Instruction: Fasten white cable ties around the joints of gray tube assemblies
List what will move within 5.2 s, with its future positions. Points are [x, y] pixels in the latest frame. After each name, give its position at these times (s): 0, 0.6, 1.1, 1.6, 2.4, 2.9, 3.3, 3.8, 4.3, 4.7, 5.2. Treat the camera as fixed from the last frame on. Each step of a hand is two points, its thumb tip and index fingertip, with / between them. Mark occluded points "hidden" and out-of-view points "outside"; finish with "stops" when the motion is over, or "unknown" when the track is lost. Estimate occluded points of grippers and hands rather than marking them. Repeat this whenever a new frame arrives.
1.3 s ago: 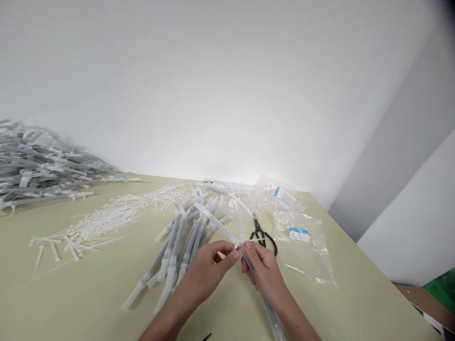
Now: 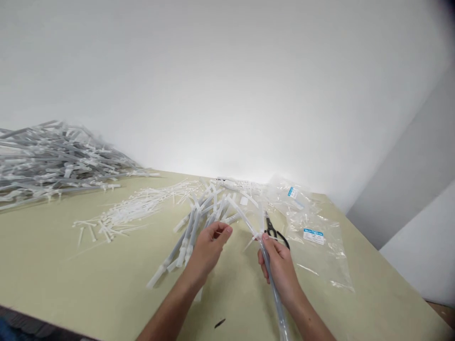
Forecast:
gray Y-shaped tube assembly: [265, 252] [260, 264] [255, 260] [262, 254] [263, 242] [249, 247] [244, 248] [231, 247] stops
white cable tie: hidden hidden hidden [182, 188] [247, 244] [237, 237] [239, 241] stops
left hand: [231, 227]/[231, 234] [161, 213]/[156, 211] [145, 214]/[141, 210] [181, 186]/[183, 190] [245, 237]/[246, 248] [242, 240]/[247, 244] [236, 238]/[249, 242] [234, 234]/[239, 247] [234, 236]/[236, 250] [233, 238]/[236, 250] [234, 241]/[238, 247]
right hand: [263, 235]/[257, 252] [252, 247]/[249, 253] [251, 244]/[246, 252] [262, 238]/[253, 240] [268, 231]/[253, 230] [253, 241]/[245, 234] [247, 242]/[241, 239] [238, 247]/[235, 245] [240, 248]/[237, 251] [242, 247]/[239, 253] [241, 248]/[243, 254]

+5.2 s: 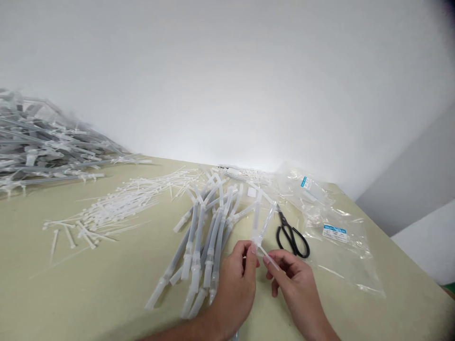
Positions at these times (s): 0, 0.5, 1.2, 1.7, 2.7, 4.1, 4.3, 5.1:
gray Y-shaped tube assembly: [252, 255] [251, 254] [252, 254] [249, 254] [248, 254] [258, 257] [257, 256] [263, 261]
white cable tie: [262, 251] [260, 253] [261, 253] [264, 248] [260, 248] [268, 246] [271, 246] [275, 250]
left hand: [256, 250]/[260, 256] [259, 250]/[261, 258] [261, 251]/[261, 257] [254, 239]/[256, 239] [251, 236]/[258, 245] [259, 244]/[266, 246] [257, 243]/[265, 245] [268, 252]/[276, 254]
right hand: [265, 259]/[265, 263] [266, 259]/[263, 259] [266, 257]/[265, 272] [271, 254]/[270, 267] [270, 253]/[271, 267] [285, 249]/[277, 247] [288, 247]/[282, 251] [280, 251]/[275, 261]

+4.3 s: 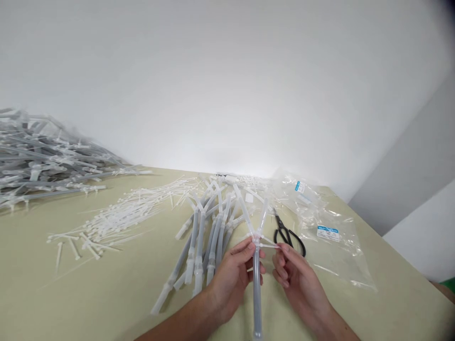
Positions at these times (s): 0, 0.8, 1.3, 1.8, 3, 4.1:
left hand: [255, 243]/[262, 245] [265, 251]/[273, 253] [267, 251]/[272, 264] [264, 249]/[269, 265] [257, 243]/[260, 256] [257, 244]/[262, 244]
right hand: [283, 246]/[279, 251] [276, 250]/[273, 260] [278, 249]/[277, 262] [278, 250]/[277, 263] [281, 242]/[277, 260] [278, 243]/[274, 261]

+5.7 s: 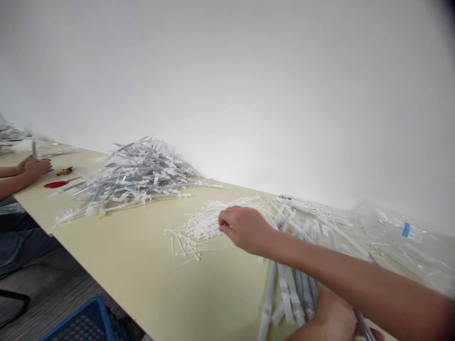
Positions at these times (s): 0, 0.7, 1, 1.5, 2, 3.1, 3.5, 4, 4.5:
gray Y-shaped tube assembly: hidden [375, 292] [376, 271] [376, 273] [377, 275] [373, 273] [373, 272] [400, 259] [388, 263]
white cable tie: hidden [419, 314] [412, 318] [406, 329] [411, 337] outside outside [432, 325] outside
right hand: [224, 227]/[224, 229] outside/[440, 315] [436, 310]/[420, 311] [433, 321]/[421, 329] [423, 328]/[415, 328] [422, 340]/[400, 327] outside/[407, 337] [439, 320]/[431, 322] [439, 332]/[432, 331]

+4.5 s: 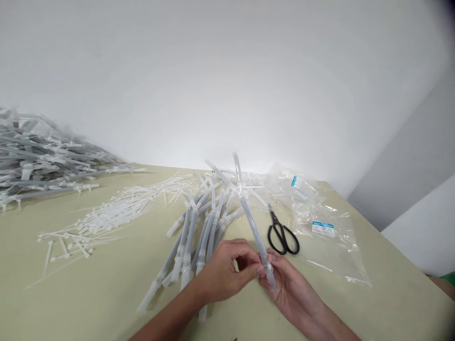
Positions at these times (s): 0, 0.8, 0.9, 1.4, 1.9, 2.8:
gray Y-shaped tube assembly: [249, 216] [249, 218] [250, 217] [253, 213] [250, 217] [251, 228]
white cable tie: [265, 267] [265, 263] [265, 261] [263, 260] [263, 259] [257, 284]
left hand: [262, 267]/[263, 272] [268, 269]/[265, 267] [267, 267]/[262, 264] [259, 261]/[261, 259] [260, 258]/[261, 264] [259, 257]/[268, 253]
right hand: [267, 256]/[263, 258] [266, 256]/[263, 253] [266, 254]/[264, 250] [267, 252]/[263, 249] [268, 250]/[265, 262] [258, 269]/[250, 281]

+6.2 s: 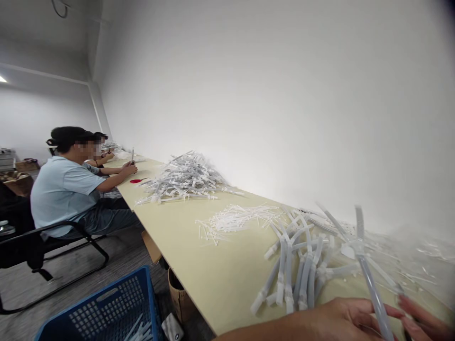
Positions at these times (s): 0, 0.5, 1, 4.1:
gray Y-shaped tube assembly: [369, 280] [362, 275] [356, 270] [368, 248]

